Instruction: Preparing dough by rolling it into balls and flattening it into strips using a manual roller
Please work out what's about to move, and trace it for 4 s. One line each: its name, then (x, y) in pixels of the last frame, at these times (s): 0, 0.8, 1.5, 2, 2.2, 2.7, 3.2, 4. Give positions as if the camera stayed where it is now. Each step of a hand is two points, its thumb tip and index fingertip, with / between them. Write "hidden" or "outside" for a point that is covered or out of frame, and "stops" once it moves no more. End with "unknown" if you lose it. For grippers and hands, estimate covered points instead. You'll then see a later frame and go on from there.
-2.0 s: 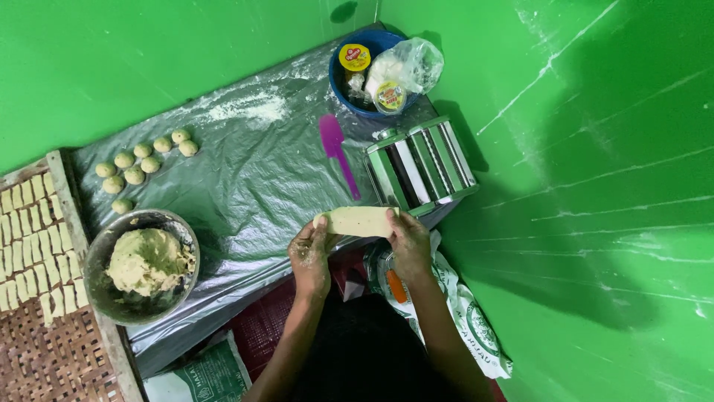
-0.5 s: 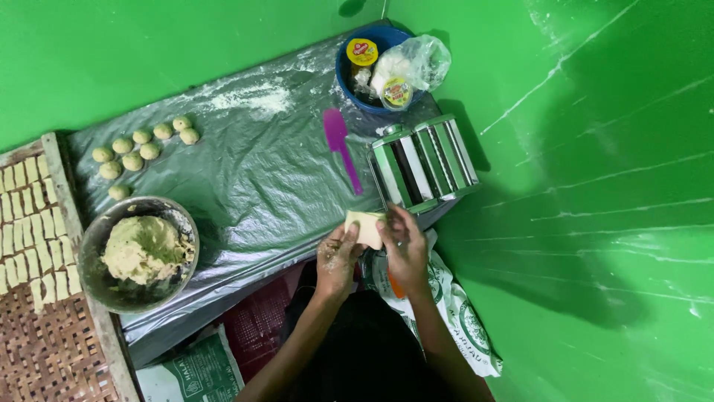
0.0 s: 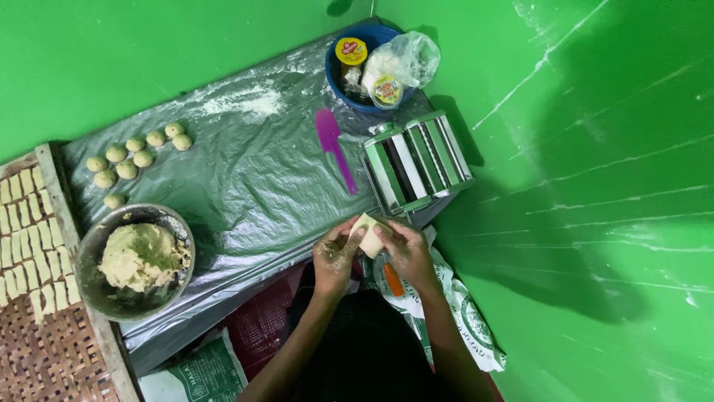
flattened dough piece: (369, 236) (371, 234) (375, 234) (392, 210) (407, 179) (400, 172) (402, 180) (407, 179)
pasta roller crank with orange grip: (393, 279) (393, 279) (393, 279) (393, 279) (393, 279) (393, 279) (378, 267) (412, 267)
left hand: (364, 229)/(357, 217) (357, 222)/(359, 218) (373, 230)/(365, 226) (378, 212)/(367, 194) (385, 189)/(372, 164) (400, 193)/(397, 153) (403, 193)/(401, 160) (413, 195)/(404, 163)
right hand: (377, 233)/(375, 226) (384, 228)/(379, 219) (387, 225)/(392, 217) (399, 205)/(402, 196) (406, 181)/(413, 169) (396, 175)/(402, 163) (378, 259)/(380, 261) (402, 272)/(402, 279)

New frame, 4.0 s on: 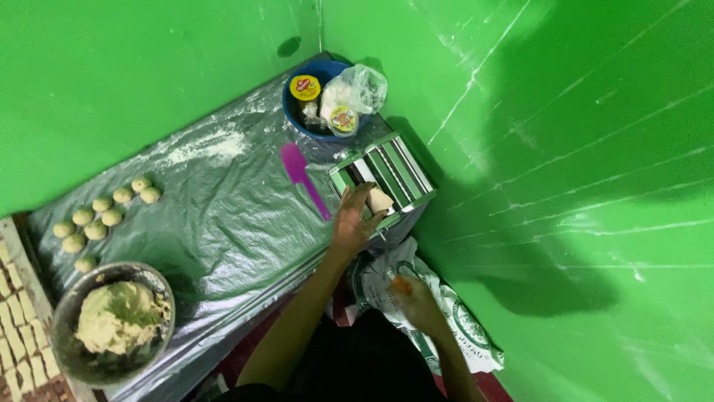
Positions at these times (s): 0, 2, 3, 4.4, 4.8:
flattened dough piece: (379, 200) (374, 208) (346, 215) (333, 223) (302, 232)
pasta roller crank with orange grip: (398, 285) (428, 276) (374, 282) (389, 281) (384, 301)
left hand: (387, 214)/(373, 185) (350, 213)/(356, 207) (347, 214)/(343, 212) (319, 223)/(315, 220) (305, 232)/(298, 226)
right hand: (389, 291)/(391, 297) (415, 277)/(426, 294) (364, 281)/(370, 302) (378, 270)/(388, 289) (373, 295)/(382, 309)

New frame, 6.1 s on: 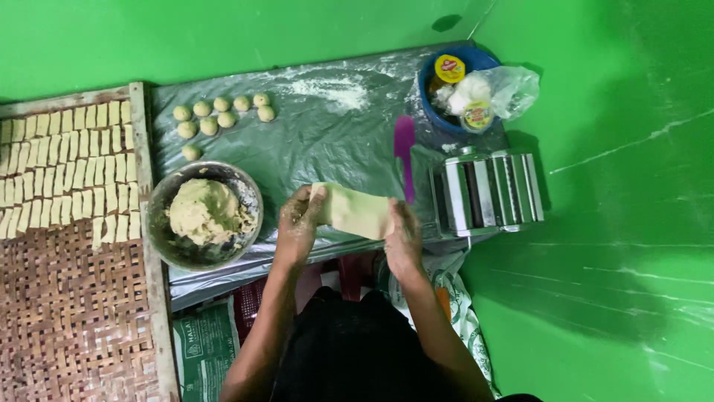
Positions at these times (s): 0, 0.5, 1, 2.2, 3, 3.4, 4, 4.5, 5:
flattened dough piece: (355, 211) (352, 204) (350, 198) (345, 197) (343, 197) (336, 202) (339, 209) (340, 204) (344, 201)
left hand: (332, 186)/(334, 201) (313, 185)/(317, 193) (310, 180)/(318, 187) (295, 181)/(299, 191) (300, 183)/(304, 191) (291, 180)/(300, 190) (300, 180)/(308, 192) stops
right hand: (397, 204)/(390, 205) (389, 182)/(390, 188) (383, 180)/(383, 185) (394, 175)/(395, 184) (376, 197)/(380, 195) (374, 205)/(378, 189) (370, 221)/(365, 210) (376, 197)/(375, 200) (382, 193)/(386, 188)

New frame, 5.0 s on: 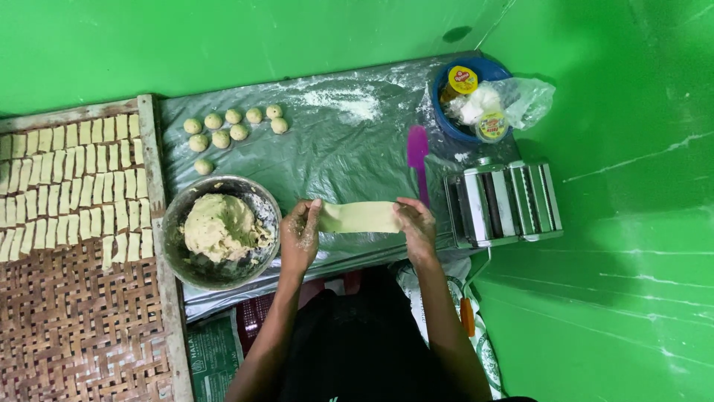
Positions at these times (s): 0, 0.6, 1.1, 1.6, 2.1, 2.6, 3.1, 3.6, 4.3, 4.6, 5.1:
left hand: (320, 201)/(327, 212) (314, 199)/(325, 210) (312, 198)/(323, 209) (318, 198)/(329, 207) (356, 224)/(362, 217) (351, 221)/(354, 226) (349, 216)/(347, 216) (347, 212)/(361, 210) (342, 217)/(354, 213) (349, 218)/(355, 219) (357, 221)/(353, 213)
right hand: (395, 206)/(398, 200) (405, 200)/(405, 194) (391, 216)/(386, 212) (399, 208)/(401, 200) (366, 230)/(367, 209) (372, 220)/(373, 204) (372, 213)/(373, 211) (358, 224)/(365, 211) (370, 218)/(377, 203) (365, 219)/(371, 212) (362, 221)/(364, 211)

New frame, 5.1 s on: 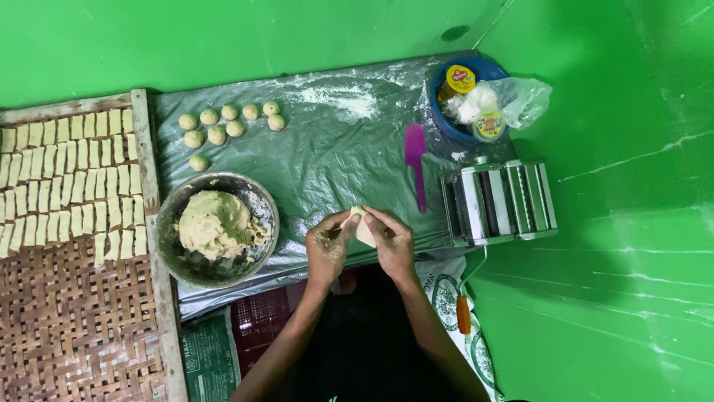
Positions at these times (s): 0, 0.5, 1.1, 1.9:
flattened dough piece: (363, 227) (400, 235) (474, 239) (502, 189)
left hand: (359, 220)/(354, 211) (399, 223)/(390, 223) (466, 234)/(454, 222) (507, 202)/(501, 172)
right hand: (363, 219)/(365, 209) (419, 228)/(410, 231) (488, 231)/(490, 230) (500, 180)/(502, 178)

